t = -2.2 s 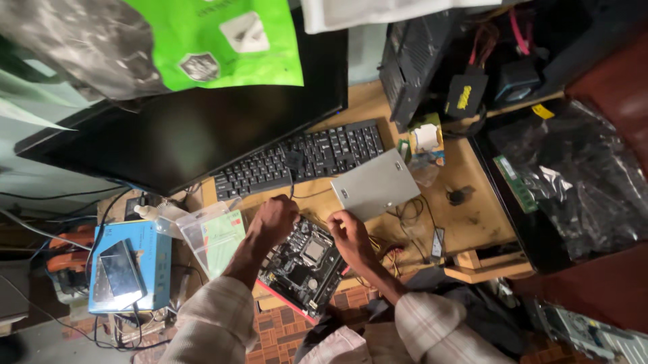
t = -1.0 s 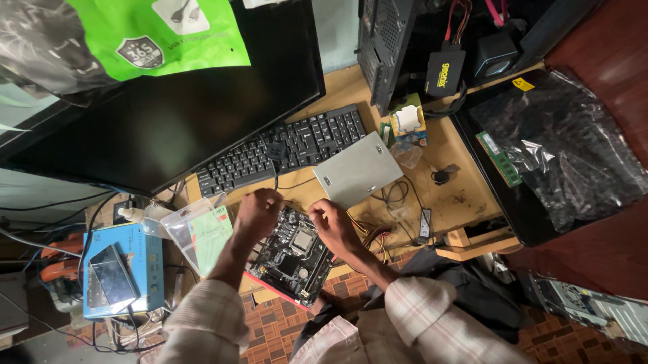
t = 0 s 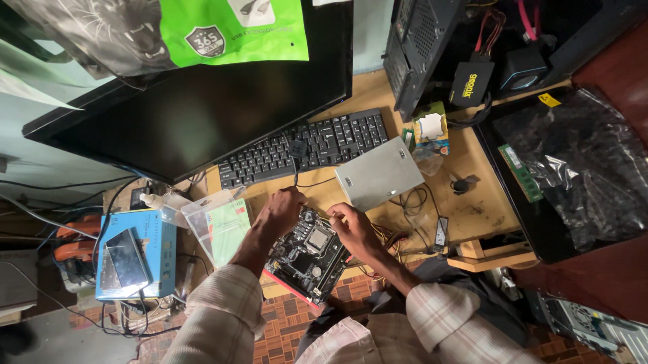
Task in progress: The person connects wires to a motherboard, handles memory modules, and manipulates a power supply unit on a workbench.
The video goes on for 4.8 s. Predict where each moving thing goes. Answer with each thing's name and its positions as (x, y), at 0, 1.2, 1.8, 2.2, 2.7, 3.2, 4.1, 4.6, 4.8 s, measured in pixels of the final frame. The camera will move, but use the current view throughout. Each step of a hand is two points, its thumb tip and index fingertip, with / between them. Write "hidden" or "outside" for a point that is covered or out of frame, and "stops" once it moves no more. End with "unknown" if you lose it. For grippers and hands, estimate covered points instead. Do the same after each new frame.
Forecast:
yellow and black power cable: (317, 210) (313, 207) (311, 205) (311, 212) (307, 254) (303, 255) (314, 260) (316, 256) (318, 253)
right hand: (332, 220)/(331, 214) (331, 218)/(329, 212) (330, 213)/(329, 209) (328, 221)/(326, 217) (314, 258)/(307, 250) (309, 259)/(304, 249) (319, 247)/(315, 241) (321, 241)/(319, 238) (323, 239)/(321, 239)

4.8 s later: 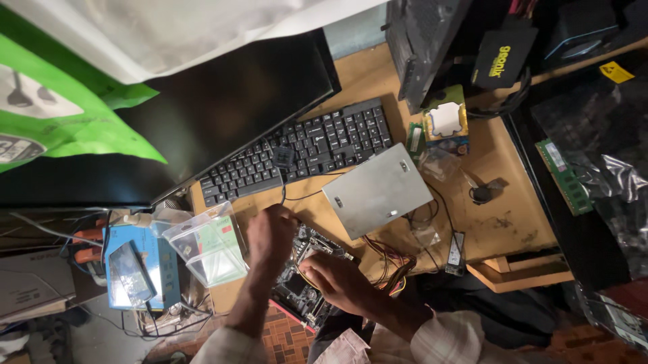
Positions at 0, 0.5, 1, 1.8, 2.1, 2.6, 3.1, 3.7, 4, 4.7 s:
yellow and black power cable: (306, 278) (303, 285) (305, 266) (310, 259) (307, 252) (310, 245) (307, 225) stops
left hand: (290, 217)/(291, 217) (280, 243)/(284, 232) (276, 236)/(278, 238) (285, 230)/(288, 225) (285, 229)/(289, 226) (290, 225)/(290, 225) (266, 292)/(263, 292) (317, 330)/(324, 326) (301, 344)/(304, 335) (217, 272)/(152, 264)
right hand: (306, 271)/(304, 269) (307, 279)/(298, 271) (313, 278)/(311, 266) (318, 276)/(312, 255) (315, 276)/(312, 255) (325, 263)/(316, 243) (337, 254)/(326, 238) (342, 250)/(322, 238) (330, 268)/(323, 253) (357, 284)/(353, 270)

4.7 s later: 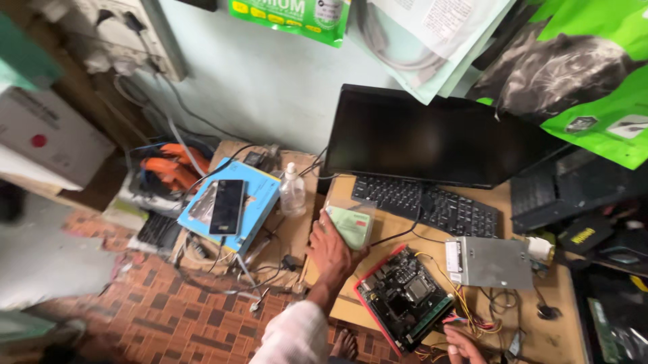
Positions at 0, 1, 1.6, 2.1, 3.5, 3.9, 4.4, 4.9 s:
black motherboard with red edge: (405, 298) (405, 298) (409, 289) (422, 302) (445, 281) stops
grey metal power supply unit: (490, 263) (514, 262) (494, 262) (506, 274) (519, 276) (499, 275) (500, 264) (500, 264)
clear plastic package with green card: (349, 224) (293, 243) stops
green RAM stick: (531, 254) (531, 254) (531, 254) (531, 254) (530, 230) (490, 233) stops
thin black USB cable: (428, 239) (428, 239) (428, 239) hidden (571, 232) (510, 240) (418, 227) (356, 228)
left hand: (369, 251)/(317, 212) (391, 237)/(388, 211) (437, 250)/(437, 233) (464, 261)/(451, 240) (494, 293)/(518, 244) (494, 295)/(507, 242) (409, 272)/(417, 256) (363, 248)/(363, 251)
right hand: (446, 334)/(446, 321) (463, 259)/(467, 251) (523, 293)/(517, 266) outside (624, 201)/(614, 199) (567, 233)/(557, 234) (433, 257)/(429, 258) (396, 282)/(396, 266)

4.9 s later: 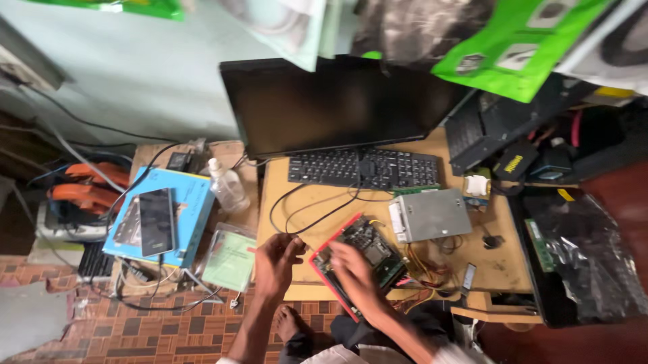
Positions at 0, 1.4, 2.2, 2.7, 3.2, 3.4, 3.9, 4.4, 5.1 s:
thin black USB cable: (293, 216) (323, 212) (316, 201) (321, 201) (322, 202) (320, 201) (314, 203) stops
left hand: (296, 240)/(299, 242) (326, 235)/(320, 234) (323, 228)/(319, 231) (325, 226)/(322, 233) (322, 233)/(320, 233) (320, 227)/(320, 234) (318, 226)/(314, 233) (313, 228)/(312, 234) (318, 233)/(315, 238)
right hand: (337, 264)/(335, 247) (396, 285)/(395, 286) (397, 283)/(393, 289) (399, 285)/(392, 287) (397, 290)/(391, 290) (396, 289)/(386, 287) (394, 289)/(387, 286) (395, 287)/(389, 292) (392, 286)/(383, 298)

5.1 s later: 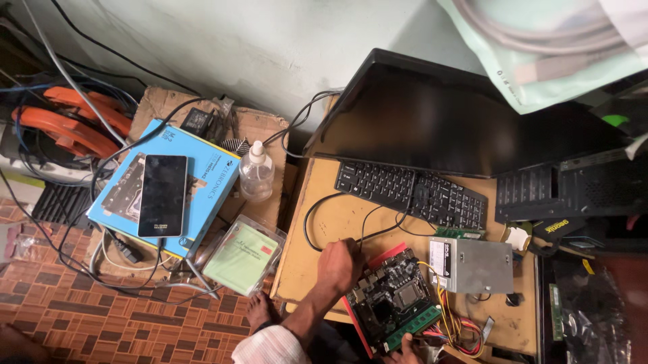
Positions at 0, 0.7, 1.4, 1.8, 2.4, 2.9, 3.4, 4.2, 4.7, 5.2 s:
black computer mouse: hidden hidden hidden hidden (427, 349) (418, 347) (442, 353) hidden hidden hidden
left hand: (364, 255)/(356, 258) (349, 268)/(345, 267) outside outside outside outside outside outside outside outside
right hand: (406, 316)/(387, 320) (415, 345)/(400, 341) (412, 338)/(412, 328) (438, 354)/(433, 362) (451, 342)/(449, 347) (449, 347)/(444, 347) outside outside outside outside

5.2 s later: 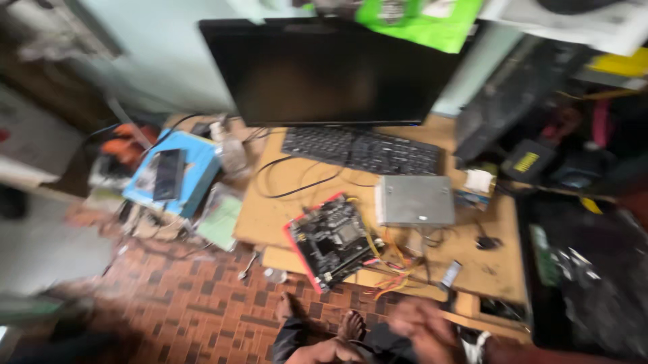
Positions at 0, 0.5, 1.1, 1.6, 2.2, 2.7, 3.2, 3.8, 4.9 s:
round CPU cooler fan: hidden hidden hidden (329, 338) (301, 362) (358, 296) (352, 300) (401, 296) (485, 257)
left hand: (349, 355)/(352, 344) (374, 361)/(368, 358) (349, 347)/(340, 339) (370, 347)/(366, 336) (291, 338)/(278, 318) (346, 308)/(329, 276) (355, 313)/(353, 288) (389, 296)/(403, 274) (464, 262)/(488, 231)
right hand: (361, 323)/(357, 322) (403, 339)/(398, 335) outside/(359, 359) (377, 361)/(375, 355) (307, 340)/(310, 332) (355, 287)/(351, 282) (387, 258)/(383, 260) (414, 259)/(408, 263) (488, 213)/(471, 224)

